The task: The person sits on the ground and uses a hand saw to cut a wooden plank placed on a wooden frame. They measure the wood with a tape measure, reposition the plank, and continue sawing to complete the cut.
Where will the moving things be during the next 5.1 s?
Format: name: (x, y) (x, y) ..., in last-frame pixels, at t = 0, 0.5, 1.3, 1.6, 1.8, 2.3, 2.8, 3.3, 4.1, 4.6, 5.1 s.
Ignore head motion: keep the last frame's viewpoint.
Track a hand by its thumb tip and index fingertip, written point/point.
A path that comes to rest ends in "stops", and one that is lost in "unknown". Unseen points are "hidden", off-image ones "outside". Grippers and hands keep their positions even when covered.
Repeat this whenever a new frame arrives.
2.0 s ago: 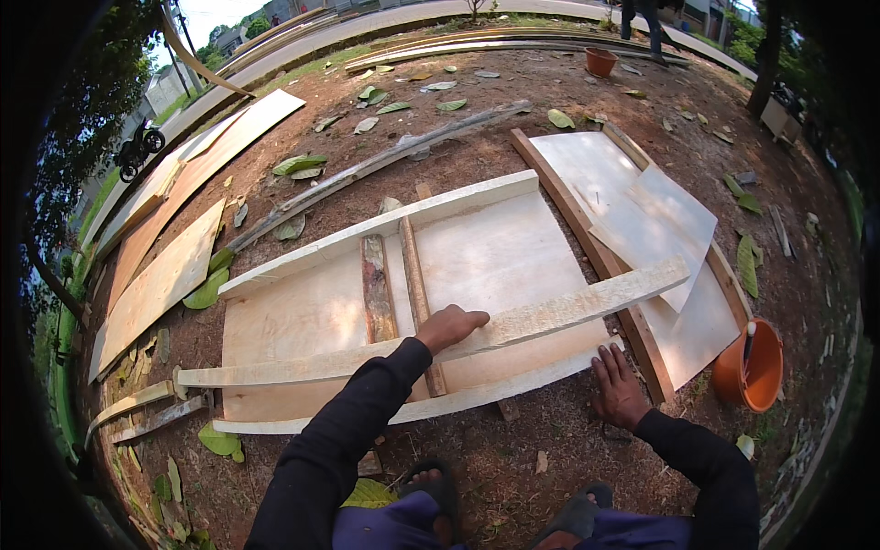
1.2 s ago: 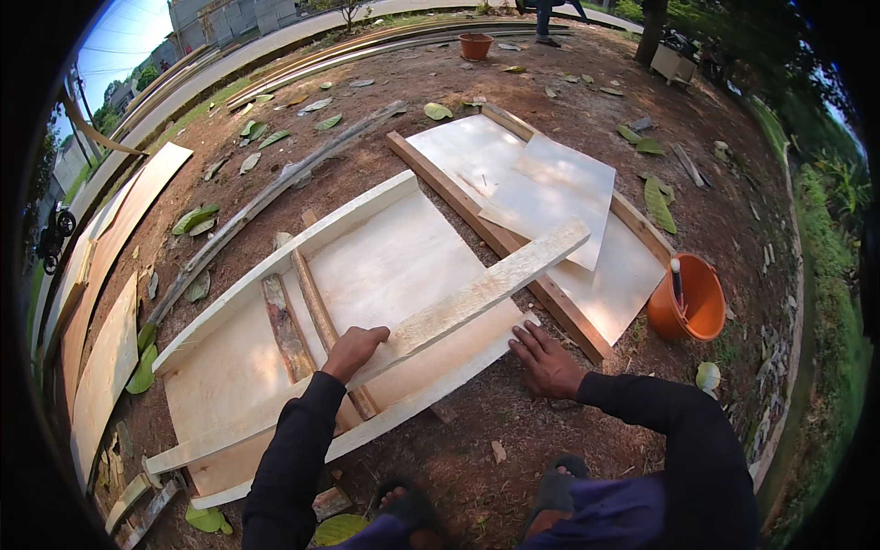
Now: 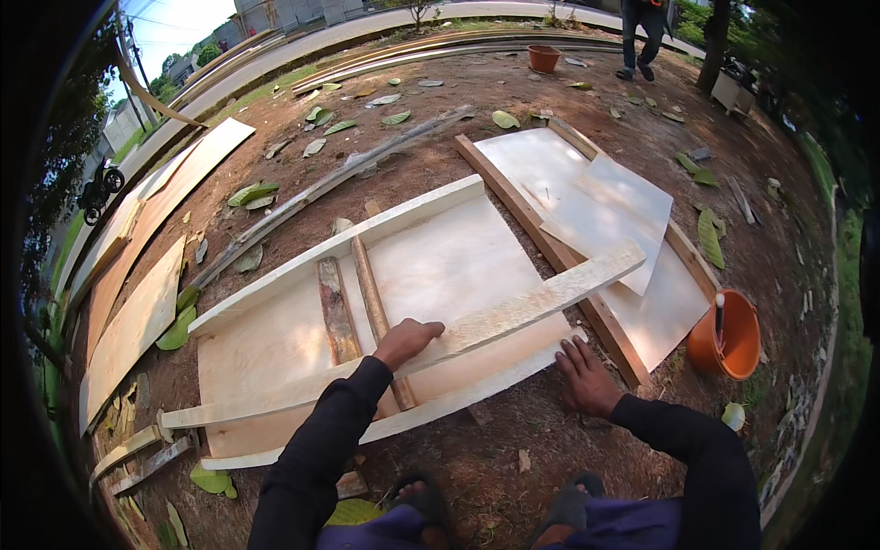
hand saw with orange handle: hidden hidden (705, 60) (705, 60) (705, 60) (705, 60) (661, 156) (691, 181) (564, 419) (530, 387) (541, 397)
right hand: (564, 389)/(560, 355) (566, 392)/(561, 354) (625, 238)/(630, 221) (667, 178)/(671, 174) (672, 168)/(675, 168) (671, 153)/(666, 158) (663, 164)/(652, 174) (707, 166)/(697, 187) (545, 448)/(558, 414) (538, 465)/(545, 457) (547, 520)/(544, 493)

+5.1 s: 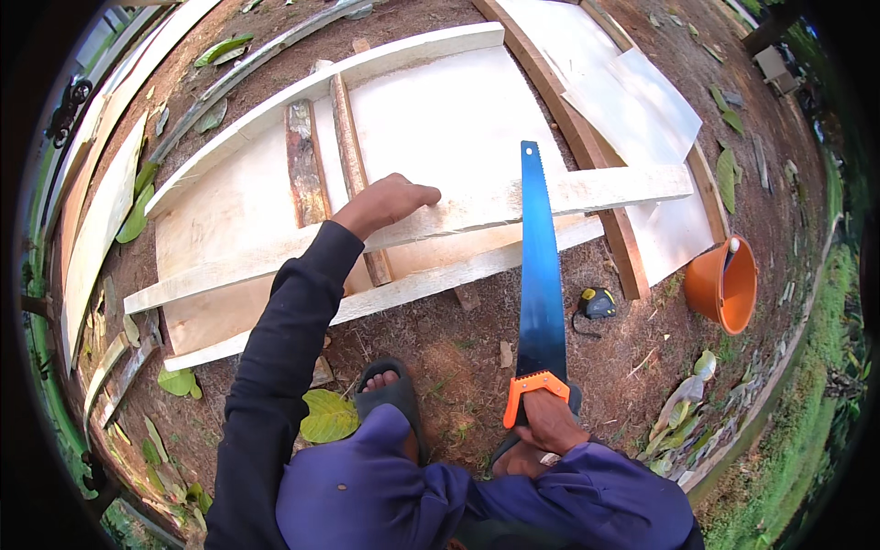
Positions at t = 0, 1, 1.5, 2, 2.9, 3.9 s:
long pale wooden plank: (430, 220) (440, 240) (464, 235) (488, 241) stops
hand saw with orange handle: (540, 289) (476, 315) (497, 312) (515, 305) (504, 303) (508, 285)
left hand: (435, 198)/(429, 202) (443, 221)/(418, 232) (475, 213)/(443, 227) (497, 222)/(467, 231) (496, 222)/(466, 231) (490, 222)/(467, 230)
right hand: (523, 429)/(524, 399) (479, 443)/(508, 413) (496, 437)/(524, 406) (523, 425)/(547, 395) (513, 410)/(536, 377) (513, 397)/(538, 364)

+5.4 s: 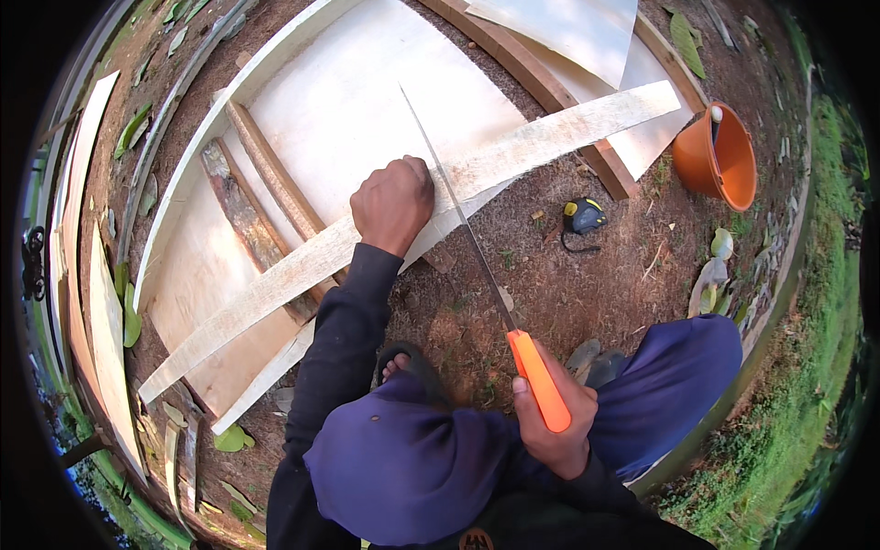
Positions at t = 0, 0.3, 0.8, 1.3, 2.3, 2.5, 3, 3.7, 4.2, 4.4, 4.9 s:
long pale wooden plank: (439, 190) (440, 187) (443, 187) (439, 187) (429, 194) (433, 191) (426, 193) (434, 194) (411, 200) (427, 179) (420, 195)
hand saw with orange handle: (484, 264) (486, 266) (476, 237) (460, 194) (465, 229) (465, 215) (487, 285) (467, 233) (482, 297) (462, 193) (473, 238)
left hand: (417, 169)/(406, 181) (413, 173)/(408, 182) (416, 173)/(411, 181) (417, 172)/(408, 181) (412, 175)/(400, 184) (412, 172)/(401, 181) (412, 173)/(399, 183) (415, 173)/(402, 183) (403, 171)/(388, 173) (401, 164)/(382, 175) (406, 164)/(389, 177)
right hand: (510, 365)/(526, 324) (516, 373)/(532, 332) (498, 333)/(515, 290) (489, 318)/(505, 277) (513, 381)/(528, 344) (505, 361)/(521, 324) (514, 391)/(531, 354) (490, 330)/(505, 292) (508, 396)/(525, 365) (467, 310)/(491, 267) (489, 341)/(509, 300)

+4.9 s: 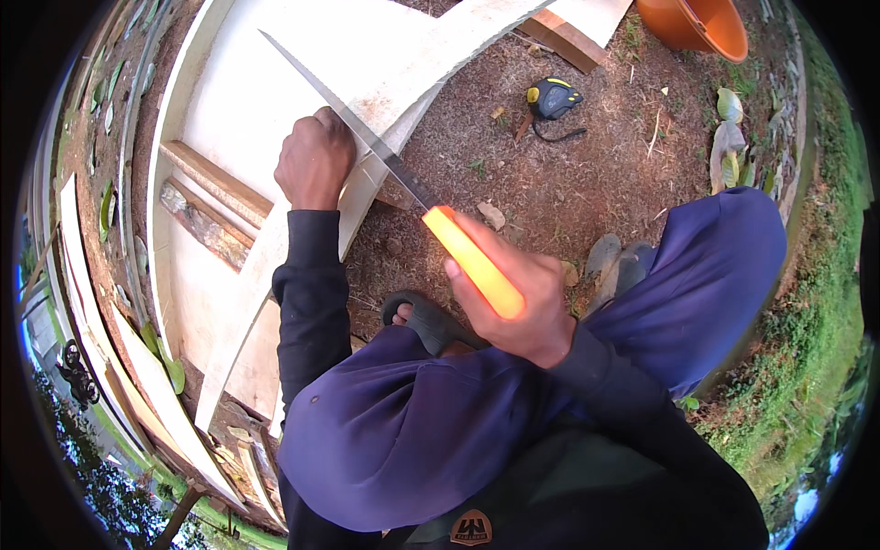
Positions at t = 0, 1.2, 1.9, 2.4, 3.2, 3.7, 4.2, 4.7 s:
long pale wooden plank: (360, 140) (364, 134) (366, 127) (369, 129) (375, 122) (368, 132) (353, 122) (358, 113)
hand saw with orange handle: (395, 165) (358, 127) (346, 109) (405, 163) (411, 161) (453, 212) (432, 193) (366, 115)
right hand: (455, 276)/(461, 221) (413, 219)/(415, 169) (418, 211)/(421, 164) (469, 257)/(470, 209) (472, 247)/(470, 202) (526, 316)/(527, 268) (484, 295)/(486, 243) (429, 231)/(429, 178)

